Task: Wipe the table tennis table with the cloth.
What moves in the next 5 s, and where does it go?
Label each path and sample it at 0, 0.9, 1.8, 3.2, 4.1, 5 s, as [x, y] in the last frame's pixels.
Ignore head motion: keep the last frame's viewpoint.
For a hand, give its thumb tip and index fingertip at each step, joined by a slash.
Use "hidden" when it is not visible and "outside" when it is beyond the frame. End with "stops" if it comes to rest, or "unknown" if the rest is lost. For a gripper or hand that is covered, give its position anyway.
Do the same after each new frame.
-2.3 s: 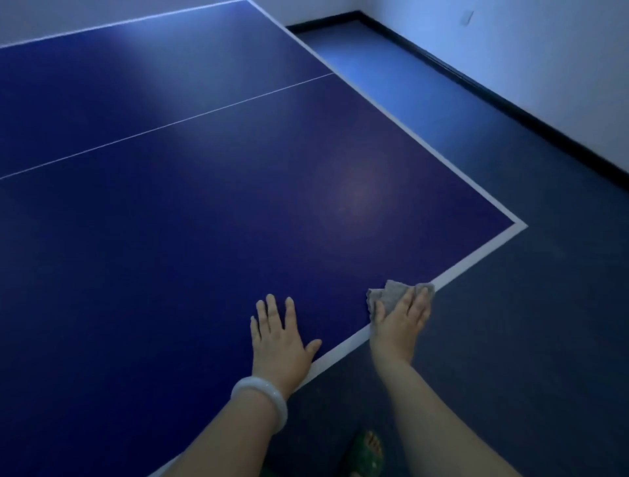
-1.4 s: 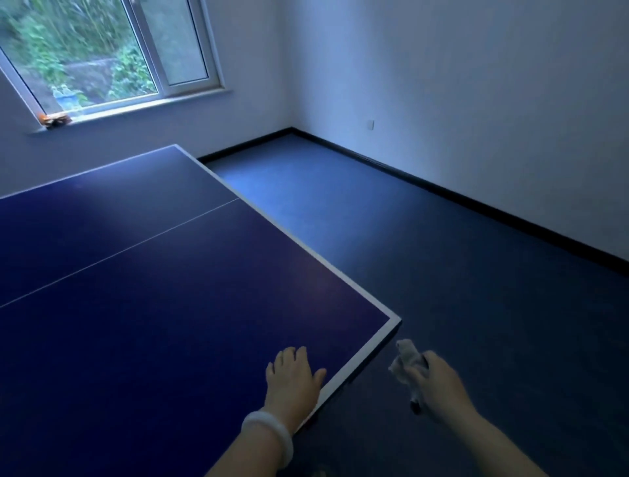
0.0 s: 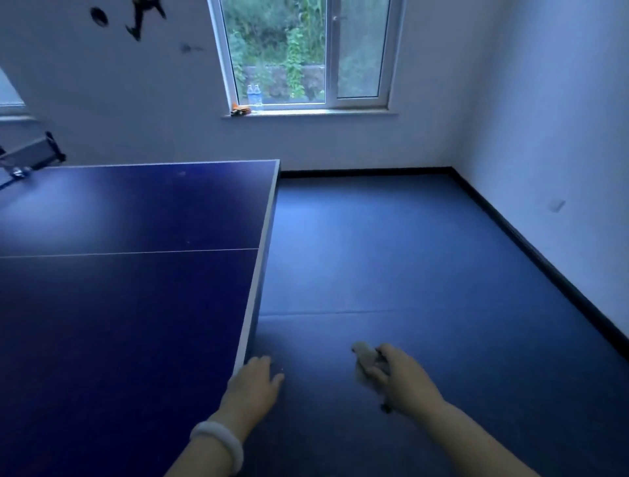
grey cleaning cloth: [370, 367] [312, 219] [239, 234] [177, 230] [222, 217] [246, 240]
left hand: [281, 371]/[272, 359] [265, 250]/[257, 255] [211, 264]/[188, 272] [206, 266]/[185, 276] stops
right hand: [371, 368]/[375, 367] [307, 215]/[314, 221] [241, 231]/[227, 232] [169, 237]/[161, 231] [219, 222]/[209, 219] [248, 247]/[232, 246]

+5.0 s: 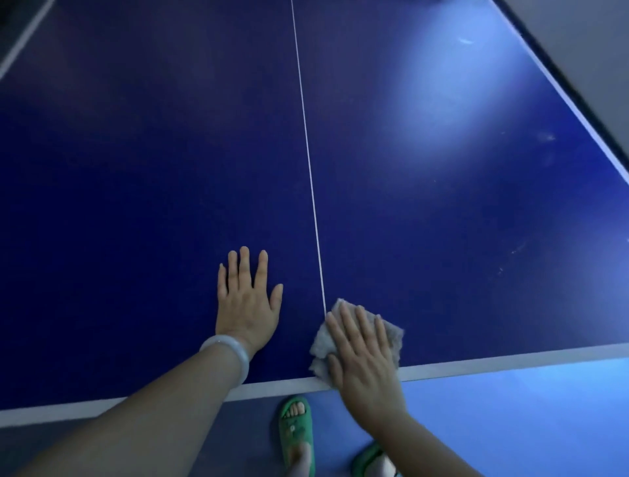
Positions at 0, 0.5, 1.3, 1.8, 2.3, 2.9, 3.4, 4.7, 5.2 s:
grey cleaning cloth: [356, 342] [469, 327] [553, 269] [500, 239] [449, 224] [368, 210] [496, 209] [563, 306] outside
left hand: [277, 283]/[258, 254] [370, 275]/[349, 244] [388, 274]/[359, 252] [391, 270]/[357, 252] [391, 266]/[358, 251] [387, 271]/[357, 256] [388, 270]/[357, 252] [481, 268]/[456, 238] [529, 267]/[488, 247]
right hand: [336, 352]/[336, 315] [451, 325]/[452, 299] [537, 270]/[533, 247] [485, 244]/[477, 221] [437, 231]/[424, 208] [356, 217]/[341, 196] [479, 202]/[490, 186] [547, 305]/[540, 281] outside

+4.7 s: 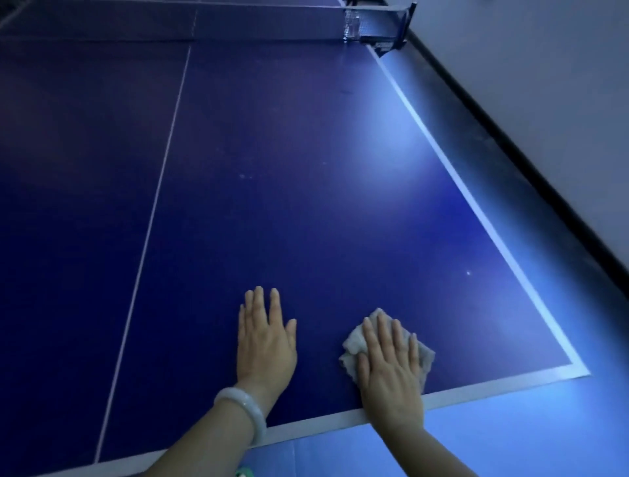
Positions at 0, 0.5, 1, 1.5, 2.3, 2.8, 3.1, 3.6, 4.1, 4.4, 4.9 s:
grey cleaning cloth: [386, 352] [518, 335] [526, 319] [462, 281] [474, 265] [461, 288] [428, 277] [464, 258] [467, 259] [469, 250] [435, 230]
left hand: [291, 318]/[270, 287] [357, 310]/[324, 291] [355, 312]/[323, 290] [356, 308]/[323, 291] [356, 307]/[323, 287] [354, 305]/[321, 289] [354, 306]/[321, 290] [358, 301]/[323, 294] [398, 284]/[365, 276] [415, 266]/[381, 275] [415, 266]/[378, 276]
right hand: [366, 353]/[370, 324] [499, 326]/[510, 306] [511, 324]/[497, 298] [440, 285]/[443, 260] [454, 270]/[453, 248] [447, 302]/[433, 277] [413, 287]/[404, 263] [447, 264]/[440, 242] [465, 272]/[443, 256] [471, 268]/[446, 254] [439, 244]/[414, 234]

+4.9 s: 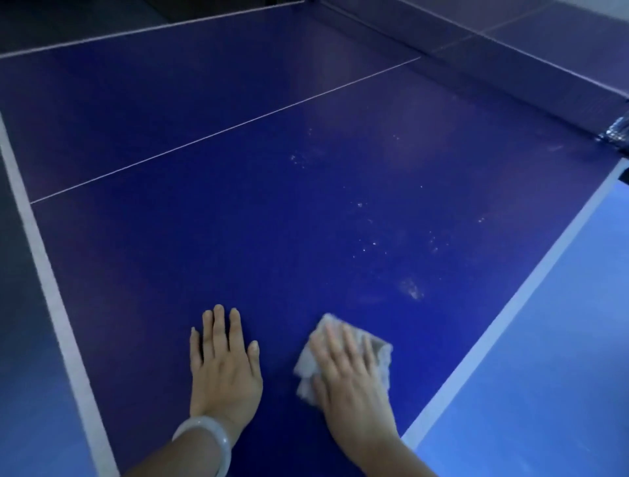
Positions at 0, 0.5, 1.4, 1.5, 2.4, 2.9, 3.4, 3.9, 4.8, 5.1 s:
grey cleaning cloth: [343, 360] [351, 345] [398, 276] [417, 279] [470, 271] [505, 255] [512, 247] [455, 239] [403, 262] [386, 229]
left hand: [250, 342]/[229, 311] [250, 342]/[229, 318] [252, 341]/[229, 318] [252, 340]/[229, 317] [366, 301]/[326, 293] [362, 300]/[325, 289] [366, 299]/[325, 288] [364, 300]/[325, 288] [362, 305]/[326, 295] [362, 304]/[326, 295]
right hand: [322, 374]/[320, 336] [333, 357]/[330, 321] [381, 288]/[376, 269] [397, 273]/[402, 250] [453, 273]/[446, 250] [487, 254]/[488, 233] [495, 243]/[491, 229] [443, 258]/[433, 232] [396, 274]/[376, 253] [376, 239]/[360, 222]

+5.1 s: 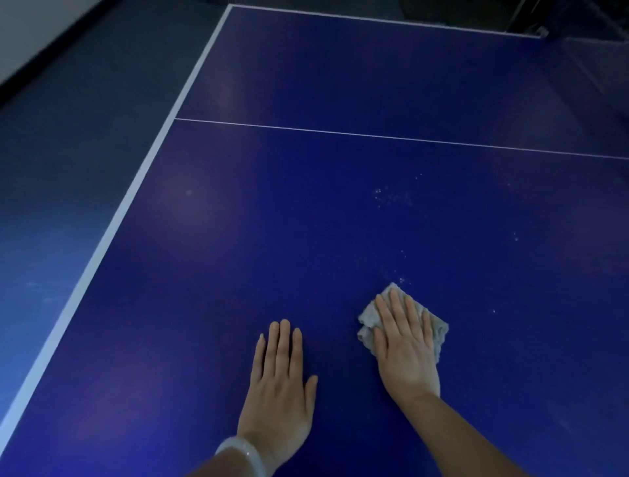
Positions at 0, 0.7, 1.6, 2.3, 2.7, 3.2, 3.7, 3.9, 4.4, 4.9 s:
grey cleaning cloth: [402, 325] [401, 319] [456, 262] [431, 232] [425, 179] [418, 257] [435, 337] [480, 368] [485, 373] outside
left hand: [310, 375]/[291, 337] [313, 247]/[291, 227] [312, 252]/[291, 234] [312, 251]/[292, 234] [314, 249]/[293, 231] [314, 250]/[292, 230] [312, 250]/[291, 229] [313, 255]/[291, 230] [395, 317]/[383, 284] [432, 369]/[398, 332]
right hand: [382, 327]/[383, 297] [384, 317]/[380, 297] [441, 247]/[459, 235] [413, 222]/[428, 211] [407, 177]/[416, 162] [402, 262]/[405, 239] [411, 344]/[415, 320] [456, 362]/[471, 337] [459, 362]/[475, 335] [607, 425]/[625, 406]

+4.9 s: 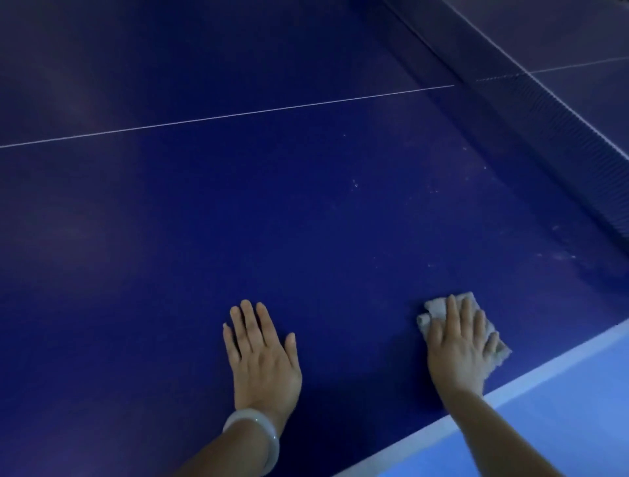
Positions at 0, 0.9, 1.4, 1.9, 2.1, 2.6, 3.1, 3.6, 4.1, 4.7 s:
grey cleaning cloth: [461, 332] [359, 296] [357, 323] [374, 379] [440, 356] [444, 355] [497, 302] [513, 298] [455, 235] [464, 220]
left hand: [288, 337]/[256, 314] [289, 332]/[257, 307] [288, 333]/[256, 309] [288, 334]/[256, 309] [288, 335]/[256, 308] [391, 299]/[357, 275] [392, 302]/[357, 280] stops
right hand: [440, 322]/[453, 300] [348, 308]/[335, 283] [344, 338]/[332, 305] [355, 394]/[345, 357] [420, 362]/[417, 330] [425, 362]/[423, 330] [477, 293]/[488, 271] [492, 289]/[500, 269] [437, 239]/[438, 218] [449, 221]/[448, 202]

